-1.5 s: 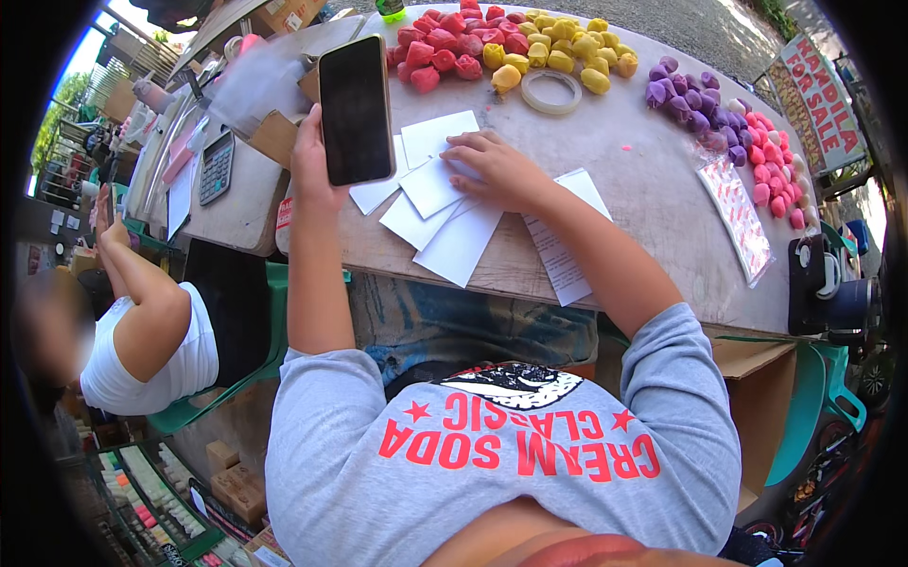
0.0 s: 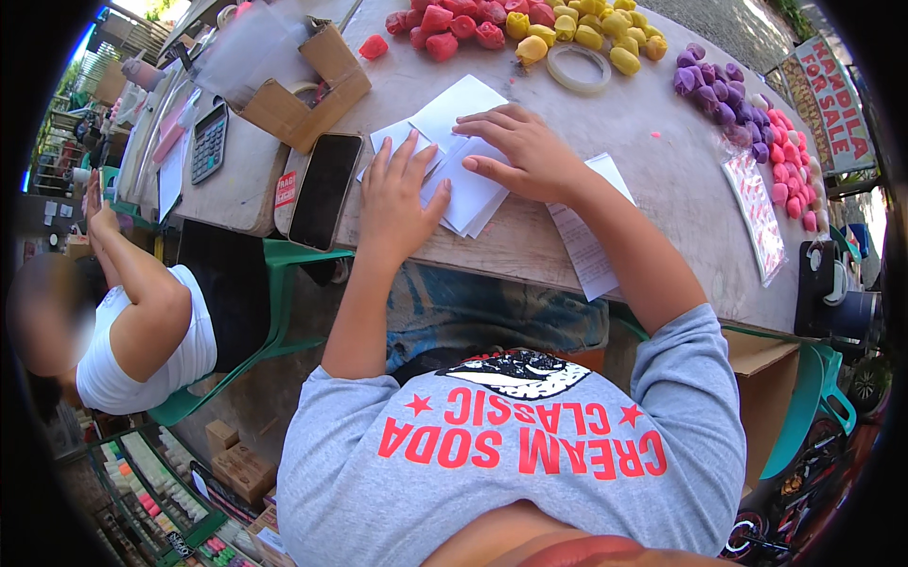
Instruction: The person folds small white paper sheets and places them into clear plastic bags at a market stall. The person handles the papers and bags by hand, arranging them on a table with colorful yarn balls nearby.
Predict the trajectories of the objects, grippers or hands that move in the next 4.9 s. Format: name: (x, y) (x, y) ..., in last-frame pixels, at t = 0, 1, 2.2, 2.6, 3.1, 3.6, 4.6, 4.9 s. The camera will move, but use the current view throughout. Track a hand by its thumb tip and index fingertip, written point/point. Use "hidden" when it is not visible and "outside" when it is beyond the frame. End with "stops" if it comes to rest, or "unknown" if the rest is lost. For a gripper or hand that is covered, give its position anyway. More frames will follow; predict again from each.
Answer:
pile of folded white papers: (454, 177) (463, 195) (439, 165) stops
folded white paper: (461, 108) (491, 87) (491, 87) (483, 86) (499, 103) (489, 93) hidden hidden
folded white paper: (468, 181) (490, 206) (481, 140) (452, 177) (449, 167) stops
printed white paper sheet: (592, 230) (592, 230) (592, 230) (592, 230) (592, 230) (592, 230) (590, 222) (571, 209)
left hand: (440, 181)/(431, 149) (426, 171)/(417, 146) (432, 179)/(407, 148) (442, 184)/(442, 152) (436, 194)/(436, 154) (429, 186)/(404, 138) (500, 185)/(513, 159) (509, 209)/(531, 190)
right hand: (464, 171)/(454, 138) (484, 196)/(478, 125) (494, 115)/(496, 101) (469, 129)/(474, 111) (474, 147)/(486, 121) (503, 114)/(504, 99) (619, 294)/(599, 245) (582, 265)/(581, 254)

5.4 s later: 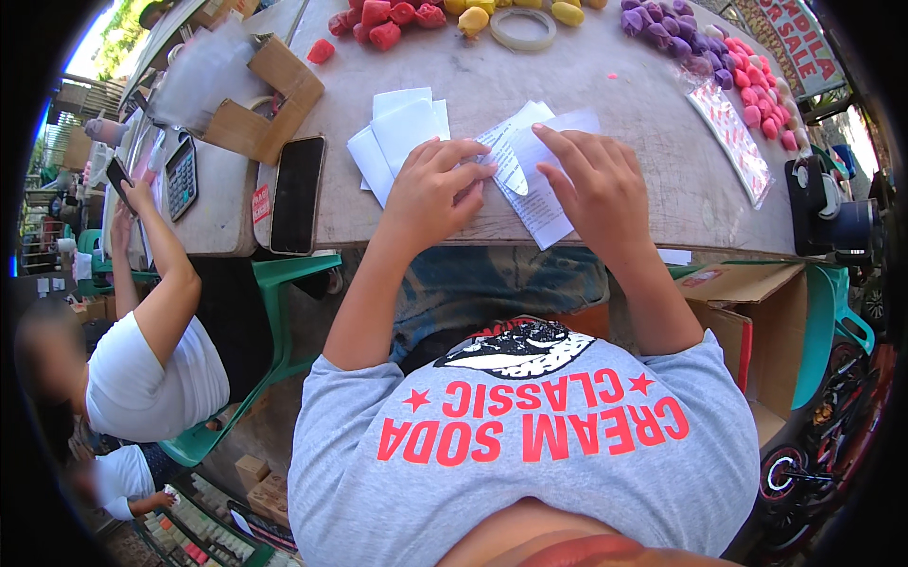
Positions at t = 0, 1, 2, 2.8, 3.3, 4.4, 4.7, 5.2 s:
printed white paper sheet: (546, 153) (523, 142) (486, 94) (398, 153) (398, 153) (398, 153) (398, 153) hidden
printed white paper sheet: (546, 220) (546, 220) (546, 220) (555, 148) (544, 148) (546, 151) (543, 154) (485, 130)
left hand: (470, 185)/(488, 165) (515, 190)/(484, 166) (451, 110)/(450, 99) (498, 212)/(517, 191) (496, 207)/(502, 192) (507, 230)/(538, 206) (520, 236)/(536, 202) (450, 162)/(447, 155)
right hand: (541, 169)/(540, 139) (525, 178)/(508, 154) (583, 238)/(573, 217) (586, 177)/(585, 162) (551, 179)/(547, 160) (580, 150)/(584, 119) (600, 158)/(603, 135) (573, 260)/(567, 204)

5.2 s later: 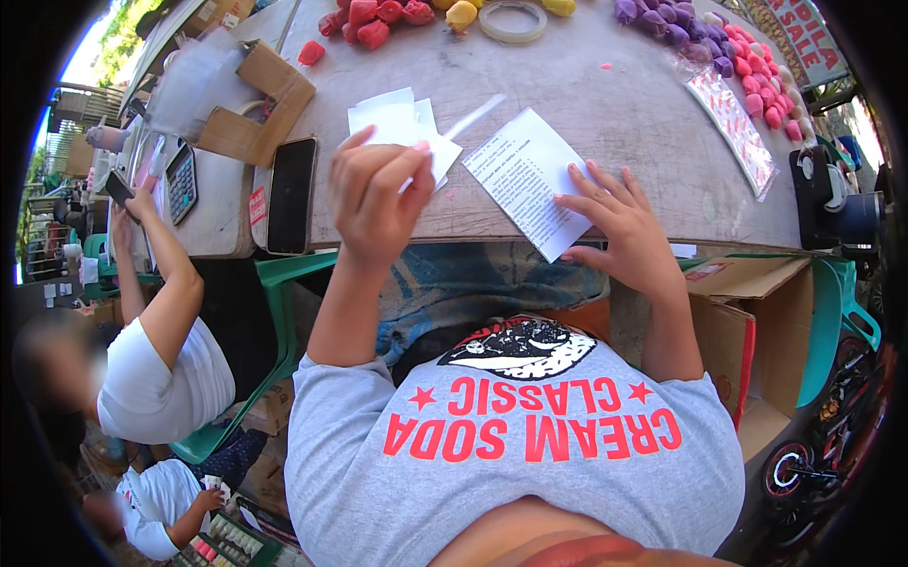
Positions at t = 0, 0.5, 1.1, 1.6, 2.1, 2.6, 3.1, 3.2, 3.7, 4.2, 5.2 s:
printed white paper sheet: (457, 128) (374, 143) (389, 139) (389, 139) (389, 139) (389, 139) (389, 139) (389, 139) (389, 139) hidden hidden
printed white paper sheet: (533, 181) (531, 162) (539, 135) (534, 133) (530, 135) (528, 135) (532, 144) (532, 144) (470, 90) (437, 132) (450, 128)
printed white paper sheet: hidden hidden hidden hidden hidden hidden (568, 204) (568, 204) (568, 204) (546, 175) (545, 144)
left hand: (435, 159)/(430, 153) (450, 177)/(449, 163) (476, 191)/(493, 168) (476, 193)/(497, 162) (492, 203)/(507, 171) (497, 214)/(516, 180) (493, 225)/(526, 200) (493, 226)/(525, 200) (467, 206)/(466, 148) (482, 190)/(495, 156) (470, 200)/(488, 169)
right hand: (569, 256)/(561, 199) (565, 222)/(567, 211) (529, 179)/(522, 149) (522, 176)/(513, 149) (525, 177)/(516, 149) (526, 179)/(517, 148) (589, 129)/(594, 107) (578, 139)/(587, 124) (519, 100)/(530, 102) (572, 237)/(562, 212) (539, 180)/(536, 155)

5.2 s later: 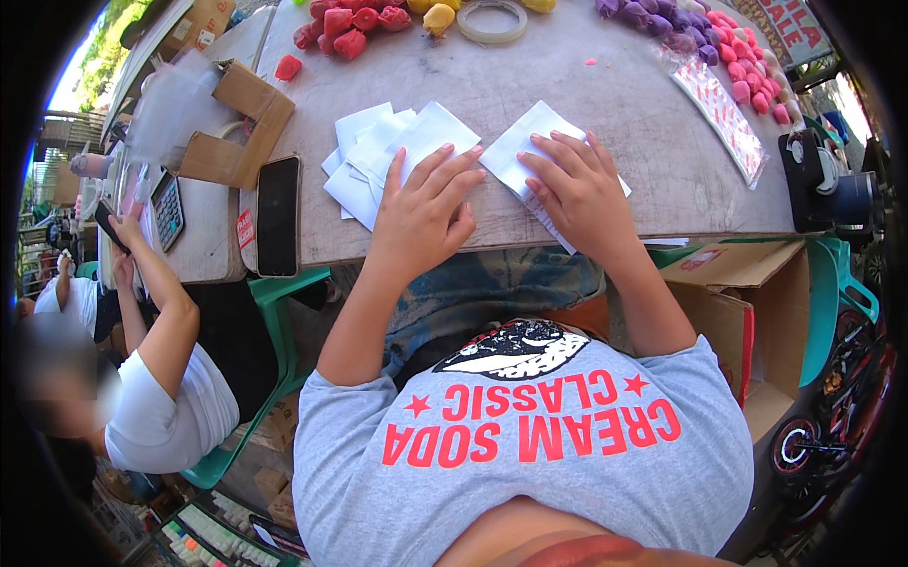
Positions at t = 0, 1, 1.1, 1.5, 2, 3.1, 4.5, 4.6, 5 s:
printed white paper sheet: (533, 146) (527, 152) (527, 151) (450, 121) (422, 147) (435, 139) (435, 139) (435, 139) hidden
printed white paper sheet: hidden (559, 216) (559, 216) (559, 216) (544, 179) (528, 153) (526, 151) (526, 149) (499, 90)
left hand: (460, 208)/(477, 175) (481, 240)/(515, 204) (483, 242)/(517, 198) (484, 224)/(490, 164) (474, 205)/(479, 161) (473, 208)/(481, 166) (478, 223)/(518, 208) (477, 222)/(518, 205) (480, 220)/(488, 155)
right hand: (529, 184)/(525, 157) (570, 146)/(575, 131) (575, 141)/(581, 133) (500, 125)/(506, 113) (579, 241)/(566, 216) (526, 190)/(523, 156) (574, 147)/(586, 134) (573, 145)/(587, 136) (541, 108)/(553, 106)

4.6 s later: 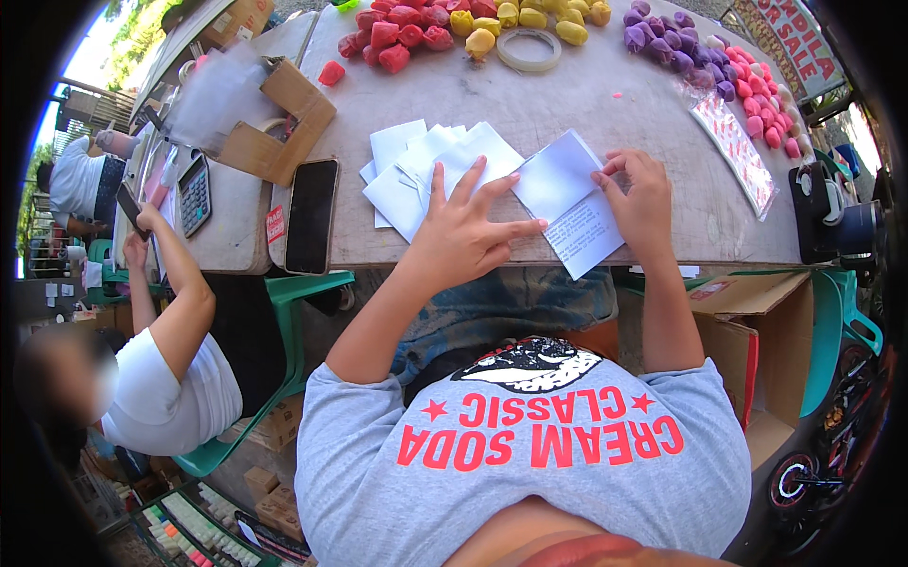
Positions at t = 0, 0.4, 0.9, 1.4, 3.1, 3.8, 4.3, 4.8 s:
printed white paper sheet: (558, 174) (538, 118) (493, 141) (437, 165) (450, 162) (450, 162) hidden hidden
printed white paper sheet: (586, 237) (586, 237) (586, 237) (571, 196) (554, 176) (568, 102) (450, 168) (474, 160)
left hand: (502, 241)/(543, 227) (505, 239)/(520, 178) (504, 233)/(506, 167) (500, 222)/(503, 169) (510, 261)/(543, 230) (512, 258)/(520, 179) (512, 237)/(517, 187) (510, 239)/(524, 196)
right hand: (596, 174)/(609, 166) (570, 137)/(580, 136) (538, 152)/(541, 145) (593, 266)/(582, 248) (555, 204)/(557, 165) (611, 119)/(617, 117) (581, 234)/(576, 207) (587, 221)/(581, 207)

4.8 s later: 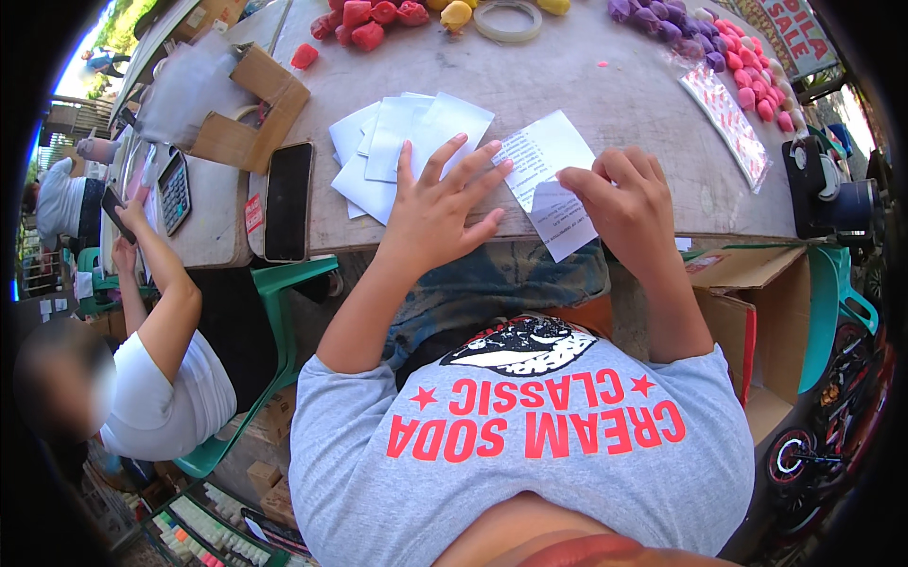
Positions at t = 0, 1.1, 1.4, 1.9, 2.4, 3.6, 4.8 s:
printed white paper sheet: (550, 163) (537, 148) (535, 148) (541, 153) (533, 86) (442, 134) (450, 131)
printed white paper sheet: (567, 231) (567, 231) (567, 231) (567, 231) (567, 231) (541, 172) (530, 160)
left hand: (495, 214)/(508, 169) (494, 221)/(523, 185) (498, 225)/(527, 195) (496, 224)/(525, 202) (495, 222)/(508, 155) (488, 206)/(501, 168) (489, 213)/(509, 177)
right hand: (576, 192)/(568, 178) (533, 186)/(526, 158) (536, 188)/(527, 159) (595, 146)/(598, 128) (579, 103)/(586, 104) (576, 203)/(581, 193) (517, 180)/(517, 141)

